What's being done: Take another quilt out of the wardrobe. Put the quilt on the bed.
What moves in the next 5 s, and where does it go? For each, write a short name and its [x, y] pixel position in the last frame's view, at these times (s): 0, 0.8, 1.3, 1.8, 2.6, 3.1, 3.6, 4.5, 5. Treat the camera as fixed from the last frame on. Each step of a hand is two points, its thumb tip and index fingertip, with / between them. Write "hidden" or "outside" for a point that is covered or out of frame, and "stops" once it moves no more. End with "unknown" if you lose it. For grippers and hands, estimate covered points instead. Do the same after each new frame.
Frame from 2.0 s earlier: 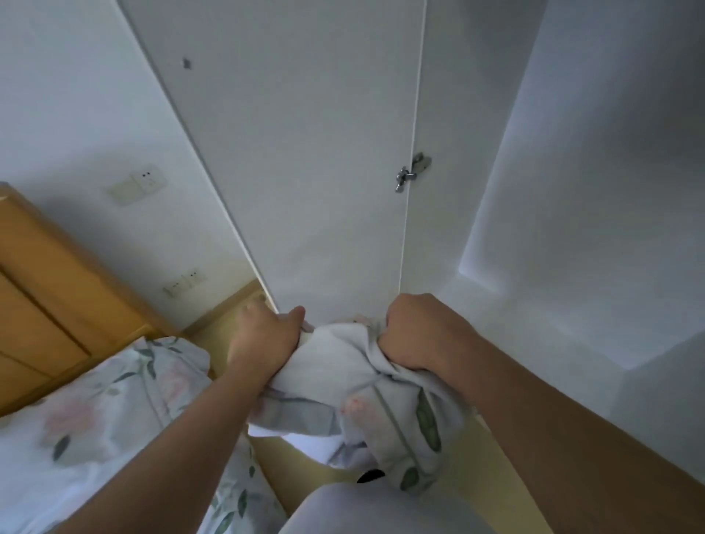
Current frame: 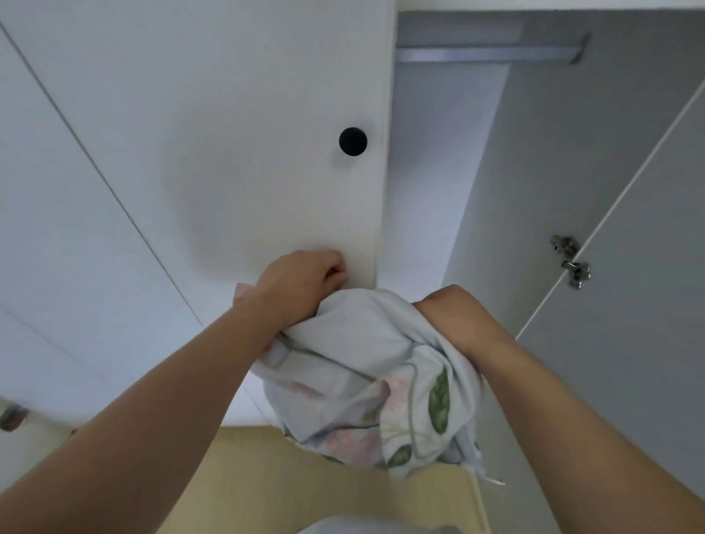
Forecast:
floral pillow-like quilt: [369, 380] [342, 347] [390, 433] outside outside [364, 408] [365, 388] [578, 524] outside
white wardrobe door with black knob: [253, 176] [230, 138] [281, 134] [281, 134] [281, 134] [281, 134] [281, 134] hidden hidden
white wardrobe door with black knob: [633, 319] [633, 319] [633, 319] outside [617, 206] [518, 161] [509, 153] [542, 210] hidden
left hand: [344, 275]/[338, 279] [343, 248]/[351, 234] [463, 334]/[462, 332] outside [563, 357]/[568, 361] [450, 255]/[489, 226] [434, 230]/[475, 200] [597, 444]/[561, 466] outside
right hand: [410, 301]/[421, 318] [406, 305]/[415, 324] [540, 396]/[541, 389] outside [634, 501]/outside [505, 356]/[508, 391] [507, 362]/[506, 405] outside outside

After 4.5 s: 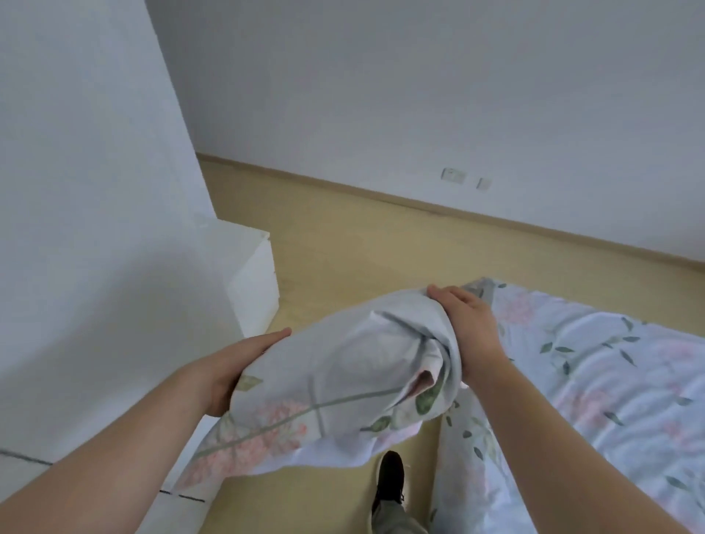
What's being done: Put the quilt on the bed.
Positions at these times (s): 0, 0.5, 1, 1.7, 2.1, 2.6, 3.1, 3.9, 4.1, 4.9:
floral pillow-like quilt: [336, 385] [449, 243] [432, 178] [513, 146] [584, 136] [691, 142] outside outside outside outside
left hand: [301, 337]/[307, 364] [399, 201]/[402, 199] [405, 160]/[403, 171] [504, 123]/[503, 131] [580, 111]/[578, 118] outside outside outside outside outside
right hand: [429, 288]/[425, 307] [516, 217]/[510, 232] [491, 171]/[489, 173] [551, 161]/[552, 158] [624, 148]/[619, 152] outside/[704, 164] outside outside outside outside

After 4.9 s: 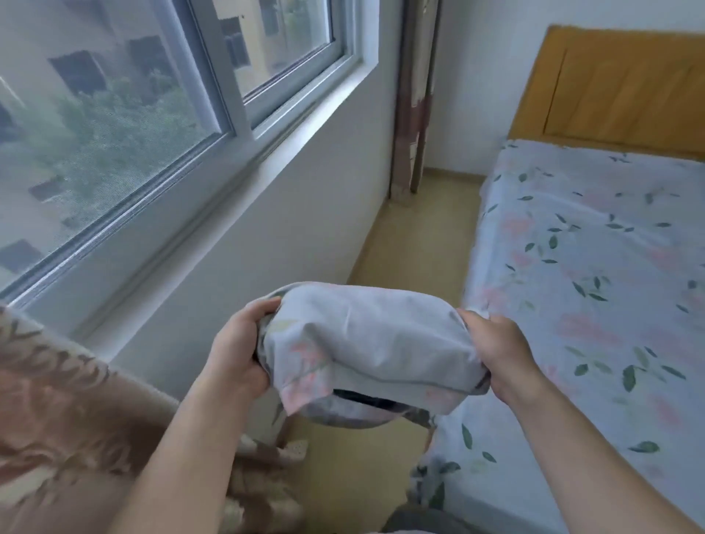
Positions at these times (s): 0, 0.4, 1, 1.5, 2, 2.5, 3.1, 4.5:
floral pillow-like quilt: [369, 350] [396, 238] [434, 138] [465, 86] [505, 44] [562, 15] [694, 19] [599, 135]
left hand: [285, 303]/[297, 296] [351, 187]/[360, 192] [409, 104]/[408, 113] [455, 53]/[452, 59] [500, 14]/[493, 23] outside [692, 8]/[693, 10] [555, 121]/[570, 125]
right hand: [457, 313]/[462, 327] [465, 234]/[465, 245] [483, 137]/[482, 144] [505, 94]/[505, 96] [532, 53]/[538, 53] [575, 22]/[570, 21] outside [561, 153]/[551, 158]

